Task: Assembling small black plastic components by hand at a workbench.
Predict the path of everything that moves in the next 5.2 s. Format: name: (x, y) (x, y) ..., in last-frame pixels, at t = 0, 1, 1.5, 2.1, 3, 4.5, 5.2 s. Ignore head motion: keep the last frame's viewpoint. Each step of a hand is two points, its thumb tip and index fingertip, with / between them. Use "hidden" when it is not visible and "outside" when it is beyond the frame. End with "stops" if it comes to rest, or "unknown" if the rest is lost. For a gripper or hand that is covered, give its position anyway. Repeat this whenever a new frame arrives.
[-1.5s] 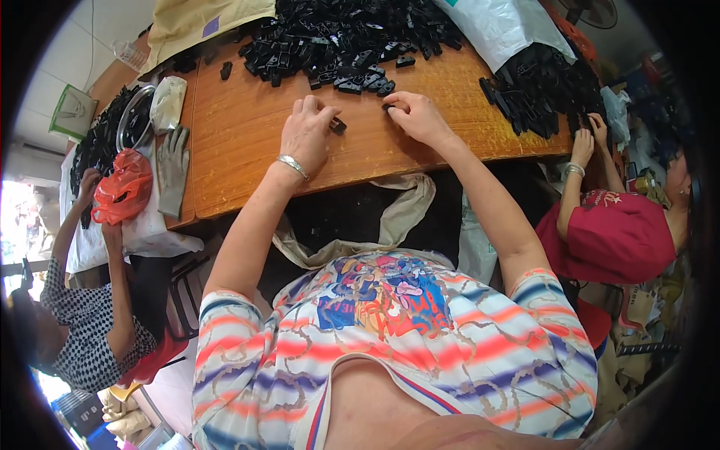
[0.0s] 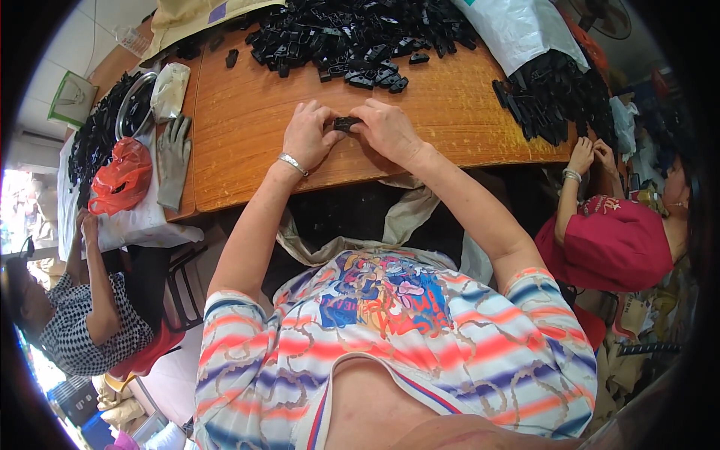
black plastic frame piece: hidden hidden (314, 83) (337, 103) (329, 118) hidden hidden
black plastic clip piece: (360, 82) (360, 82) (350, 83) (360, 115) (352, 109) hidden hidden
black plastic clip piece: hidden hidden hidden hidden (351, 76) (351, 76) (325, 99)
left hand: (338, 132)/(333, 119) (333, 76)/(322, 68) (312, 83)/(305, 75) (331, 116)/(334, 111) (323, 126)/(318, 112) (308, 72)/(311, 62) (293, 63)/(283, 47)
right hand: (353, 126)/(353, 116) (353, 217)/(351, 204) (359, 84)/(354, 80) (366, 103)/(378, 103) (355, 115)/(357, 104) (350, 165)/(350, 160) (325, 102)/(325, 90)

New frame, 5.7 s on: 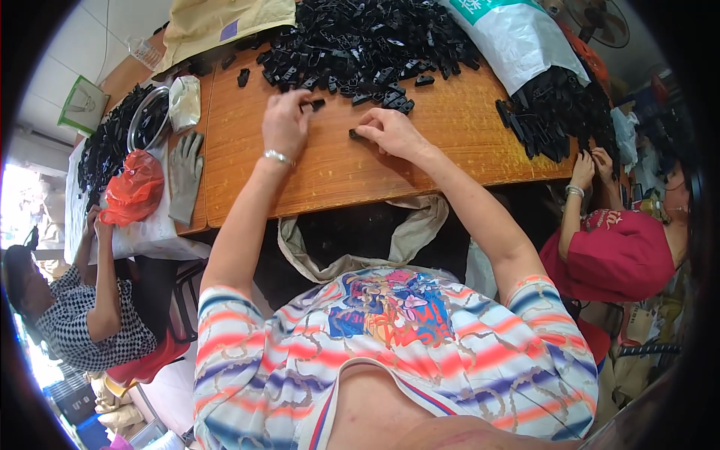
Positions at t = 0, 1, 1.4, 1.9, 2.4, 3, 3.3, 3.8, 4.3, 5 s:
black plastic frame piece: (315, 103) (323, 136) (337, 173) hidden hidden hidden hidden hidden hidden hidden
black plastic clip piece: (356, 134) (333, 131) (343, 168) hidden hidden hidden hidden hidden hidden hidden
black plastic frame piece: hidden hidden hidden hidden (328, 123) (335, 140) (336, 140) (335, 141) (348, 218) hidden
black plastic clip piece: hidden hidden hidden hidden hidden (362, 136) (351, 128) (342, 136) (355, 216) hidden
black plastic frame piece: hidden hidden hidden hidden hidden hidden hidden hidden (316, 99) (348, 147)
left hand: (308, 110)/(308, 93) (322, 128)/(316, 126) (311, 115)/(302, 117) (298, 96)/(289, 86) (326, 125)/(319, 113) (327, 148)/(323, 133) (327, 147)/(324, 133) (329, 136)/(323, 137) (310, 108)/(315, 93) (345, 142)/(341, 133)
right hand: (360, 129)/(363, 127) (331, 136)/(329, 123) (347, 178)/(344, 163) (359, 184)/(358, 176) (359, 100)/(357, 98) (365, 134)/(368, 126) (359, 133)/(361, 122) (345, 138)/(346, 131) (362, 224)/(362, 210) (406, 122)/(410, 109)

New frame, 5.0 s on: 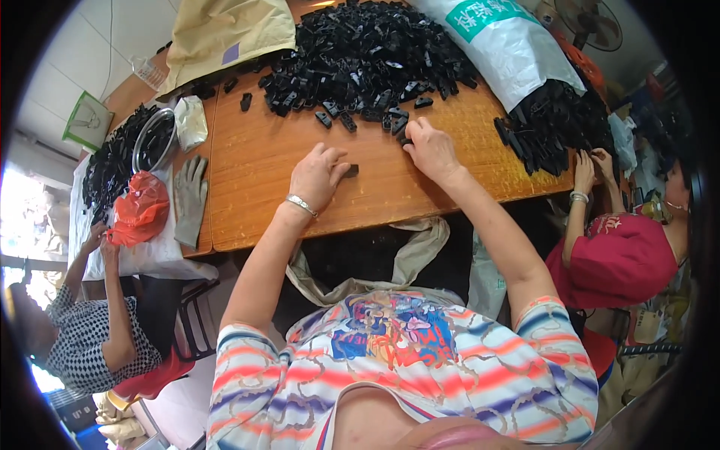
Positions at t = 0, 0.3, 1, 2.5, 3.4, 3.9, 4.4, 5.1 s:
black plastic clip piece: (404, 137) (394, 146) (379, 159) hidden hidden hidden hidden hidden
black plastic frame piece: hidden hidden hidden hidden hidden (320, 133) (353, 163) (346, 169)
black plastic clip piece: hidden hidden hidden hidden (361, 173) (368, 172) (378, 169) (363, 166)
left hand: (347, 165)/(343, 157) (342, 179)/(337, 163) (339, 179)/(335, 164) (320, 127)/(331, 115) (312, 107)/(306, 101) (322, 146)/(317, 141) (353, 175)/(351, 162) (341, 178)/(340, 163)
right hand: (406, 143)/(409, 130) (391, 148)/(392, 142) (382, 159)/(380, 149) (366, 258)/(360, 245) (356, 176)/(358, 166) (367, 176)/(367, 162) (373, 175)/(379, 160) (373, 172)/(375, 160)

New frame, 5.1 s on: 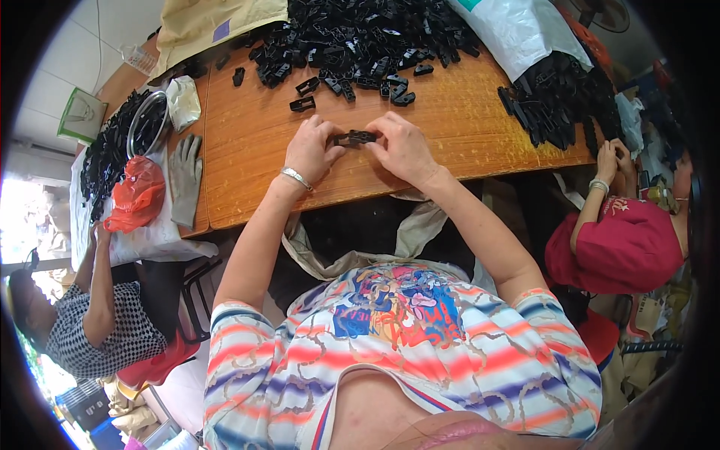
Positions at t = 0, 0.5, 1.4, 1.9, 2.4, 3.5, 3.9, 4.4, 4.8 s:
black plastic frame piece: (302, 103) (302, 103) (354, 128) (362, 135) (356, 136) (351, 222) hidden hidden hidden
black plastic clip piece: hidden hidden (406, 99) (391, 125) (387, 121) (370, 213) hidden hidden hidden
black plastic frame piece: (307, 85) (307, 85) (307, 85) (307, 85) (307, 85) (307, 85) (318, 98) (336, 123) (337, 124)
left hand: (341, 149)/(340, 134) (342, 138)/(335, 138) (350, 133)/(347, 121) (353, 145)/(349, 129) (353, 143)/(349, 129) (327, 102)/(319, 91) (318, 105)/(312, 97) (332, 133)/(328, 118) (333, 133)/(329, 121)
right hand: (374, 143)/(376, 131) (357, 142)/(355, 133) (405, 117)/(405, 110) (397, 118)/(401, 113) (391, 132)/(392, 121) (373, 224)/(374, 205) (363, 104)/(353, 100) (361, 112)/(359, 103) (361, 113)/(371, 104)

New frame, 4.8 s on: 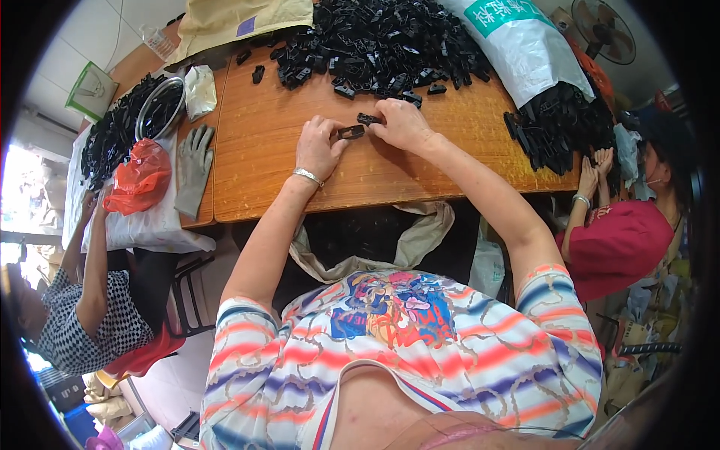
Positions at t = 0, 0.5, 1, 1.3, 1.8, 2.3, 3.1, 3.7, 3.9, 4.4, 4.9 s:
black plastic frame piece: (351, 132) (347, 134) (354, 134) (350, 204) hidden hidden hidden hidden hidden hidden hidden
black plastic clip piece: (369, 119) (358, 131) (362, 130) (358, 200) hidden hidden hidden hidden hidden hidden hidden
black plastic frame piece: hidden hidden hidden hidden (308, 91) (345, 126) (336, 128) (347, 131) (355, 168) hidden hidden
black plastic clip piece: (344, 91) (344, 91) (344, 91) (344, 91) (342, 88) (363, 118) (344, 122) (353, 128) (365, 165) hidden hidden
pale plastic packet: (200, 91) (200, 91) (200, 91) (200, 91) (200, 91) (200, 91) (200, 91) (200, 91) (200, 91) (198, 90) (193, 105)
left hand: (343, 141)/(340, 128) (343, 138)/(339, 126) (349, 129)/(340, 128) (307, 99)/(295, 92) (306, 88)/(311, 86) (340, 122)/(338, 110) (332, 134)/(330, 122) (343, 126)/(334, 126) (320, 119)/(316, 122) (216, 110)/(207, 100) (254, 88)/(241, 82)
right hand: (372, 124)/(381, 116) (361, 135)/(364, 126) (362, 138)/(367, 128) (363, 210)/(368, 194) (345, 106)/(348, 103) (359, 109)/(361, 105) (349, 125)/(350, 116) (350, 136)/(352, 127) (368, 176)/(366, 162) (374, 242)/(373, 233) (368, 233)/(367, 226)

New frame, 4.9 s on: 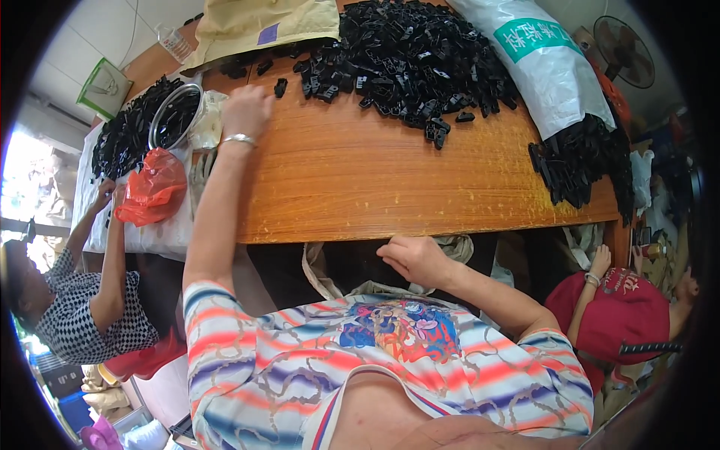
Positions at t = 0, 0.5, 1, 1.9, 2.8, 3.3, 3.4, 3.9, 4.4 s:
black plastic frame piece: hidden hidden (371, 127) (383, 159) (388, 163) (379, 164) (382, 164) (387, 168) (383, 229)
black plastic clip piece: hidden hidden (389, 108) (399, 150) (411, 158) (392, 164) (394, 164) (396, 166) (392, 228)
handful of black plastic pieces: hidden (336, 83) (326, 121) (331, 125) stops
left hand: (272, 103)/(259, 95) (349, 95)/(345, 74) (361, 134)/(361, 111) (381, 177)/(379, 169) (379, 168)/(384, 154) (381, 173)/(380, 157) (384, 176)/(381, 161) (383, 171)/(377, 163) (353, 150)/(347, 151)
right hand: (386, 261)/(385, 255) (390, 144)/(389, 141) (392, 120)/(386, 117) (402, 156)/(404, 143) (415, 166)/(419, 155) (395, 170)/(391, 159) (396, 169)/(392, 158) (397, 172)/(396, 162) (394, 238)/(393, 224)

